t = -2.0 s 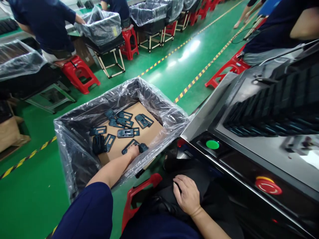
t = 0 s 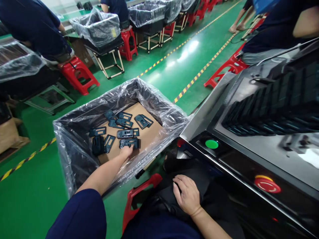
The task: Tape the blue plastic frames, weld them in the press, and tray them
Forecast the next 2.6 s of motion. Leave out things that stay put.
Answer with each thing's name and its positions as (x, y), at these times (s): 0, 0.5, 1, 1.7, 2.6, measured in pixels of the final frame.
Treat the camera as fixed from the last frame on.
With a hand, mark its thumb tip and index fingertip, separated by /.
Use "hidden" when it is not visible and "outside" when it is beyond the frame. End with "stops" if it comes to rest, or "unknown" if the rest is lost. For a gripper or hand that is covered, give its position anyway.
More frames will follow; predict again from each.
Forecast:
bunch of blue plastic frames: (131, 143) (134, 145) (134, 146) (136, 151) (118, 150)
left hand: (134, 147)/(131, 147) (131, 145)/(130, 141) (132, 147)/(130, 142) (135, 154)/(133, 149) (117, 151)/(114, 148)

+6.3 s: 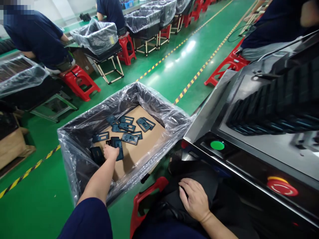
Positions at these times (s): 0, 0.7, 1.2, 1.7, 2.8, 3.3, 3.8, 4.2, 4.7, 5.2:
bunch of blue plastic frames: (116, 147) (118, 152) (125, 146) outside outside outside outside outside outside outside
left hand: (117, 146)/(110, 144) (120, 155)/(112, 149) (129, 144)/(128, 139) (216, 227)/(235, 236) outside (225, 228)/outside outside outside outside/(235, 214) outside/(232, 222)
right hand: (181, 188)/(179, 184) (181, 188)/(178, 184) (182, 191)/(179, 188) (281, 234)/(233, 208) outside/(232, 221) outside/(237, 223) outside/(239, 227) outside/(242, 223) outside/(266, 235) outside/(244, 234)

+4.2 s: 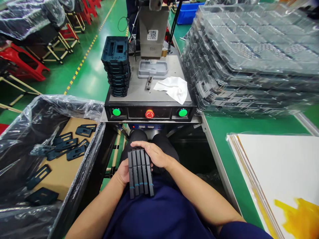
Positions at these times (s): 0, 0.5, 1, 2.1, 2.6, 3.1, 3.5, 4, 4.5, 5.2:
bunch of blue plastic frames: (140, 173) (132, 159) (131, 163) (131, 163) (132, 163) (131, 164) (132, 164) (133, 165) stops
left hand: (135, 157)/(148, 162) (134, 171)/(131, 143) (130, 168)/(128, 148) (126, 175)/(115, 151) unknown
right hand: (145, 145)/(132, 144) (137, 185)/(138, 141) (135, 178)/(132, 149) (144, 169)/(139, 149) (142, 170)/(140, 149) (141, 162)/(140, 149) (142, 163)/(141, 148) (141, 174)/(139, 153) (149, 169)/(143, 154) (150, 178)/(141, 155)

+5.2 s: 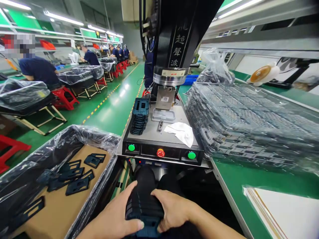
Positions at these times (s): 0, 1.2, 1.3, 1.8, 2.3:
bunch of blue plastic frames: (144, 211) (140, 91) (141, 91) (145, 96) (143, 98)
left hand: (136, 223)/(135, 183) (137, 84)/(138, 87) (139, 83)/(139, 88) (143, 86)/(142, 93) (137, 90)/(141, 93)
right hand: (160, 234)/(150, 199) (183, 213)/(172, 183) (183, 213)/(172, 183) (184, 214)/(172, 185) (182, 213)/(173, 186)

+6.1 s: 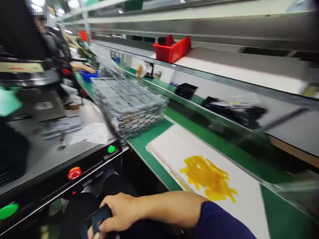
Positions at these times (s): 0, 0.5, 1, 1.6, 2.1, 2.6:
blue plastic frame: (97, 222) hidden hidden (87, 234) outside outside
yellow tape strip: hidden hidden hidden (124, 169) outside outside
right hand: (102, 233)/(103, 215) (190, 162)/(188, 158) (189, 157)/(189, 156) (130, 158)/(133, 160) outside outside

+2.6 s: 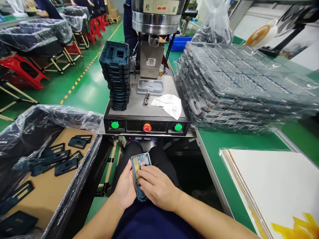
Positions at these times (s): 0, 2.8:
blue plastic frame: (142, 176) (151, 80)
yellow tape strip: (137, 170) (149, 81)
right hand: (143, 186)/(138, 181) (152, 111)/(154, 114)

